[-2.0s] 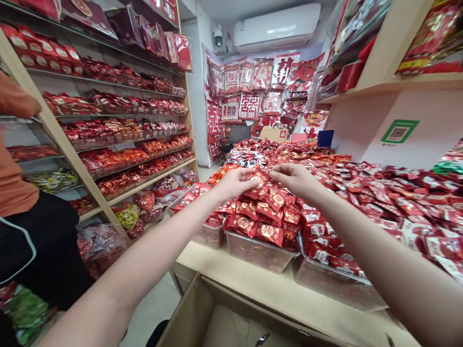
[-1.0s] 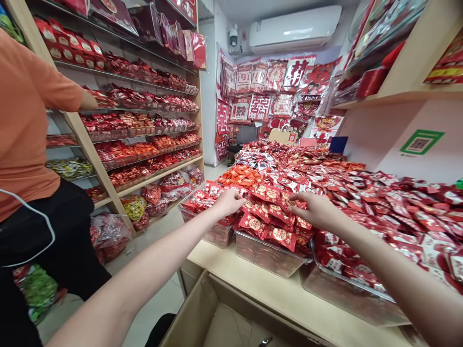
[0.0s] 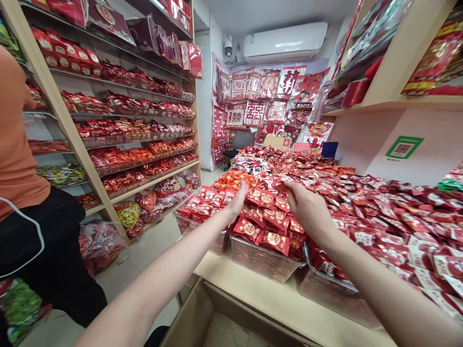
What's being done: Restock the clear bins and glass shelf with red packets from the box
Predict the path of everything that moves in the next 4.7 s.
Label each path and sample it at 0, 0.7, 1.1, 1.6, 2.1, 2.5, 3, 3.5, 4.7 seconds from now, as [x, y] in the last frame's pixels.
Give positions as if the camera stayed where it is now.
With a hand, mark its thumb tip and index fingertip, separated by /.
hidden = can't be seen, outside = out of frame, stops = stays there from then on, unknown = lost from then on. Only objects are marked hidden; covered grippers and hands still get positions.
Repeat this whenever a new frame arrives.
red candy packet with gold emblem: hidden hidden hidden hidden hidden hidden hidden outside [293, 298]
left hand: [242, 183]/[251, 184] [249, 186]/[254, 185] [258, 203]/[261, 188] [263, 199]/[262, 189] [271, 180]/[270, 188] [273, 183]/[272, 190] [239, 324]/[252, 327] outside [288, 303]/[282, 274]
right hand: [286, 194]/[280, 187] [266, 214]/[265, 211] [266, 221]/[266, 216] [261, 217]/[263, 204] [264, 200]/[263, 194] [268, 198]/[267, 192] outside outside [306, 293]/[304, 304]

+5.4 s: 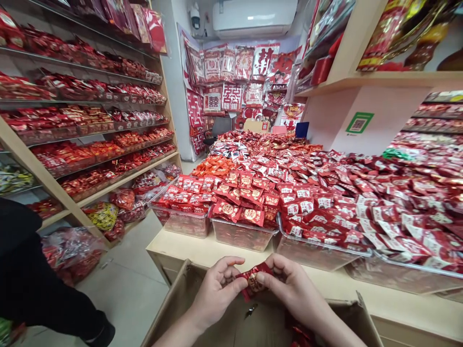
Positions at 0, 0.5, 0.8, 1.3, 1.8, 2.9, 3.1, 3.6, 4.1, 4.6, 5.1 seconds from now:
red candy packet with gold emblem: [255, 280] [297, 184] [290, 168] [283, 166] [279, 151] [260, 167] [253, 163] [272, 160] [286, 164] [283, 171] [278, 172]
left hand: [245, 277]/[245, 263] [254, 206]/[261, 201] [273, 183]/[277, 179] [271, 189]/[276, 186] [284, 163]/[280, 150] [232, 173]/[234, 163] [253, 164]/[251, 151] [257, 161]/[260, 159] [271, 190]/[276, 191] [272, 190]/[272, 190] [270, 190]/[270, 189]
right hand: [257, 273]/[264, 280] [306, 177]/[306, 179] [298, 162]/[297, 167] [288, 162]/[286, 161] [285, 155]/[284, 153] [262, 166]/[264, 164] [255, 161]/[260, 159] [272, 164]/[280, 161] [283, 166]/[294, 165] [287, 166]/[295, 167] [281, 170]/[286, 168]

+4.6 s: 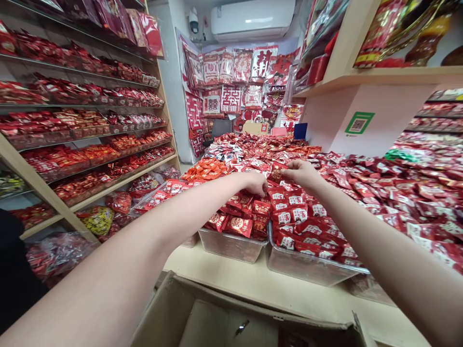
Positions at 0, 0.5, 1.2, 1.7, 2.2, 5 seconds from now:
red candy packet with gold emblem: [276, 176] [270, 178] [268, 187] hidden hidden hidden
left hand: [264, 198]/[265, 198] [261, 198]/[262, 197] [260, 198]/[260, 198] [259, 196]/[259, 197] [261, 190]/[264, 189] outside
right hand: [280, 171]/[288, 173] [274, 176]/[278, 173] [275, 184]/[276, 185] [272, 184]/[271, 188] [270, 183]/[276, 190] outside

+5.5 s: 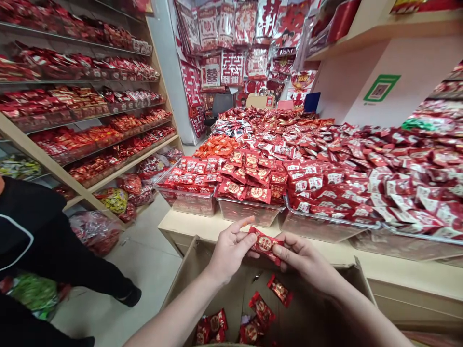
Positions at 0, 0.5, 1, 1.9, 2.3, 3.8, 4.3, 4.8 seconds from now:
red candy packet with gold emblem: [265, 245] [265, 248] [279, 236] [286, 215] [264, 157] [262, 163] stops
left hand: [258, 234]/[253, 217] [262, 238]/[262, 231] [274, 235]/[275, 231] [256, 244]/[256, 231] [243, 283]/[244, 278] unknown
right hand: [274, 246]/[275, 254] [277, 254]/[269, 230] [279, 242]/[275, 228] [293, 219]/[299, 207] [265, 161]/[271, 149] [268, 291]/[257, 278] unknown

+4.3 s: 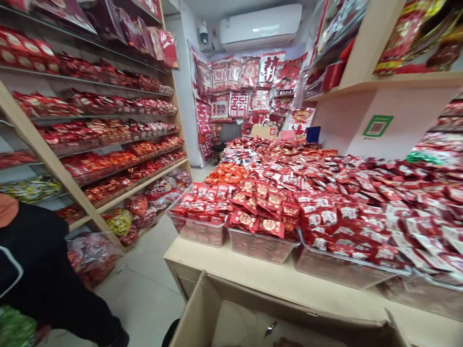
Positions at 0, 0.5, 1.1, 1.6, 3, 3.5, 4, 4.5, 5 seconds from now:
red candy packet with gold emblem: hidden [247, 319] [267, 260] [263, 257] [285, 170] [282, 182] [282, 188] [282, 174] [286, 183]
red candy packet with gold emblem: hidden hidden [247, 275] [236, 259] hidden hidden [229, 306] [231, 309] [233, 311]

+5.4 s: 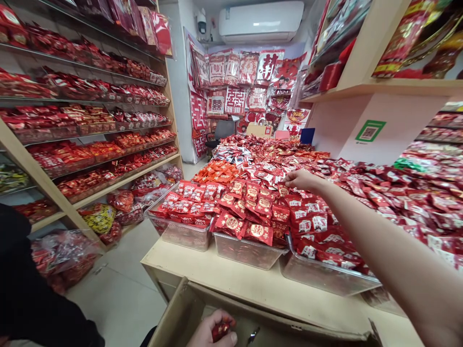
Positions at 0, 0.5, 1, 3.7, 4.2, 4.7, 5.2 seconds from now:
red candy packet with gold emblem: [221, 329] [223, 332] [217, 335] hidden hidden [240, 327] [238, 274]
right hand: [286, 185]/[287, 187] [286, 191]/[286, 193] [284, 186]/[282, 184] [265, 183]/[266, 183] [259, 184]/[264, 186] [275, 195]/[276, 198] [277, 197]/[272, 194]

